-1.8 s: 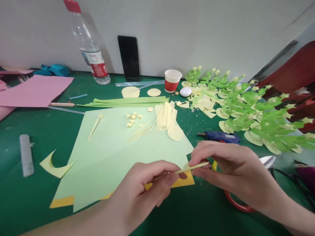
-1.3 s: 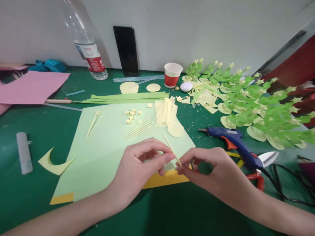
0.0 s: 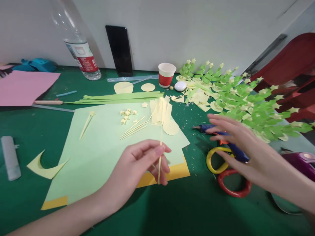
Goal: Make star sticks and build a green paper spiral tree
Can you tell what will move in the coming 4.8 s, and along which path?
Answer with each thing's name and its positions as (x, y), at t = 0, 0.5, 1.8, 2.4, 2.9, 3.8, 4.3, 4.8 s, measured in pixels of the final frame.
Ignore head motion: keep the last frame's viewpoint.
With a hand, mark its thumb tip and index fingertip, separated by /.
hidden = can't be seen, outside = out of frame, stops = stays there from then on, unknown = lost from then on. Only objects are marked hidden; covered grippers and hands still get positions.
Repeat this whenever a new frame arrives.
thin rolled yellow paper stick: (160, 152) (167, 173) (169, 163) (171, 165) (172, 170) (172, 168) (171, 168) (170, 166)
blue hot glue gun: (220, 132) (227, 131) (211, 130) stops
left hand: (165, 146)/(170, 158) (177, 166)/(175, 176) (172, 165)/(174, 176) (172, 166)/(176, 180) (174, 171)/(175, 185) (172, 168)/(174, 188) (172, 168)/(175, 186) (170, 166)/(175, 180)
right hand: (219, 145)/(204, 129) (228, 140)/(232, 139) (178, 153)/(178, 154) (181, 155)/(182, 161) (183, 162)/(184, 167) (187, 157)/(181, 164) (185, 162)/(182, 168) (217, 138)/(227, 137)

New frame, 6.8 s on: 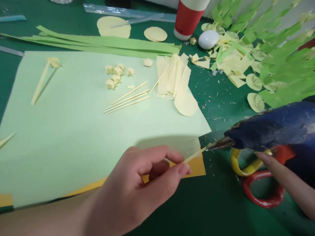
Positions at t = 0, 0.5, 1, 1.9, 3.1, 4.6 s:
small yellow paper star: (111, 84) (111, 84) (111, 84) (111, 84) (100, 83) hidden

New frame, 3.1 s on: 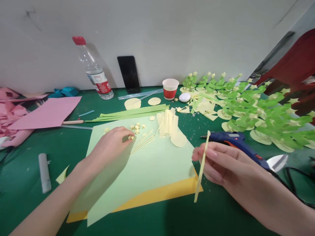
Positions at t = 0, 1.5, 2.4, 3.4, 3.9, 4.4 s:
thin rolled yellow paper stick: (202, 167) (200, 202) (198, 203) (200, 204) (201, 192) (123, 146)
small yellow paper star: (131, 137) (188, 164) (191, 168) (191, 169) (195, 158) (113, 120)
left hand: (134, 138)/(135, 140) (187, 170)/(193, 168) (191, 175)/(192, 175) (190, 175)/(193, 175) (173, 171)/(171, 147) (147, 201)/(142, 223)
right hand: (201, 146)/(194, 165) (190, 199)/(191, 202) (190, 204)/(192, 207) (190, 216)/(191, 209) (188, 195)/(195, 194) (111, 129)/(116, 134)

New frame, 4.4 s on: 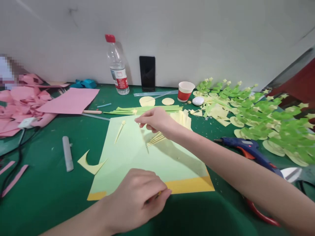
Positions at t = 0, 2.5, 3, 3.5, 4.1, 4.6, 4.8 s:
thin rolled yellow paper stick: (143, 137) (139, 135) (137, 139) (138, 138) (130, 139) (133, 137) (133, 137)
small yellow paper star: (135, 112) (128, 134) (126, 138) (126, 137) (119, 139) stops
yellow paper stick with star tip: (119, 132) (132, 148) (133, 150) (132, 148) (128, 147) stops
left hand: (170, 186)/(162, 206) (116, 145)/(118, 142) (123, 149)/(123, 144) (120, 148)/(119, 147) (116, 150)/(114, 147) (109, 144)/(108, 144) (119, 158)/(122, 159)
right hand: (134, 121)/(138, 126) (133, 136)/(135, 132) (133, 141)/(135, 136) (136, 140)/(137, 135) (128, 140)/(130, 135) (144, 126)/(143, 128) (162, 125)/(162, 127)

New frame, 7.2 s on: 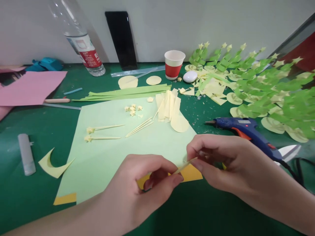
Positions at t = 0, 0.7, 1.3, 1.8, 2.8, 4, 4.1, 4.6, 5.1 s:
thin rolled yellow paper stick: (176, 171) (175, 168) (185, 144) (191, 140) (189, 153) (180, 168) (177, 169) (176, 168) (173, 170)
left hand: (179, 174)/(180, 187) (179, 170)/(178, 184) (171, 152)/(160, 184) (169, 156)/(161, 180) (176, 158)/(168, 193) (181, 169)/(191, 193) (184, 170)/(187, 196) (182, 167)/(179, 192) (181, 170)/(183, 185)
right hand: (191, 164)/(195, 175) (188, 156)/(189, 167) (201, 132)/(203, 142) (209, 132)/(206, 138) (203, 138)/(204, 147) (191, 156)/(192, 168) (187, 157)/(187, 171) (189, 152)/(192, 165) (203, 144)/(201, 159)

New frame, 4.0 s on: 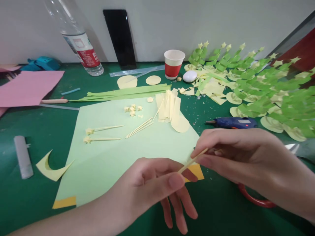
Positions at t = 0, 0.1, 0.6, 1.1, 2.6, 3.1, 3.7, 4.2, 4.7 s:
thin rolled yellow paper stick: (183, 169) (180, 170) (178, 169) (175, 172) (175, 169) (174, 173) stops
green paper spiral tree: (247, 91) (247, 91) (247, 91) (247, 91) (247, 91) (244, 96) (266, 95) (272, 101) (269, 102)
left hand: (185, 171)/(195, 195) (187, 172)/(191, 198) (185, 169)/(183, 194) (183, 171)/(186, 186) (184, 172)/(181, 190) (185, 174)/(181, 189) (186, 173)/(182, 189) (186, 174)/(179, 195) (184, 172)/(183, 187)
right hand: (194, 158)/(196, 170) (190, 159)/(191, 173) (192, 153)/(195, 166) (205, 145)/(203, 160) (232, 142)/(237, 132) (216, 77)/(221, 71) (248, 82)/(249, 84) (266, 106)/(267, 110) (279, 109)/(280, 106)

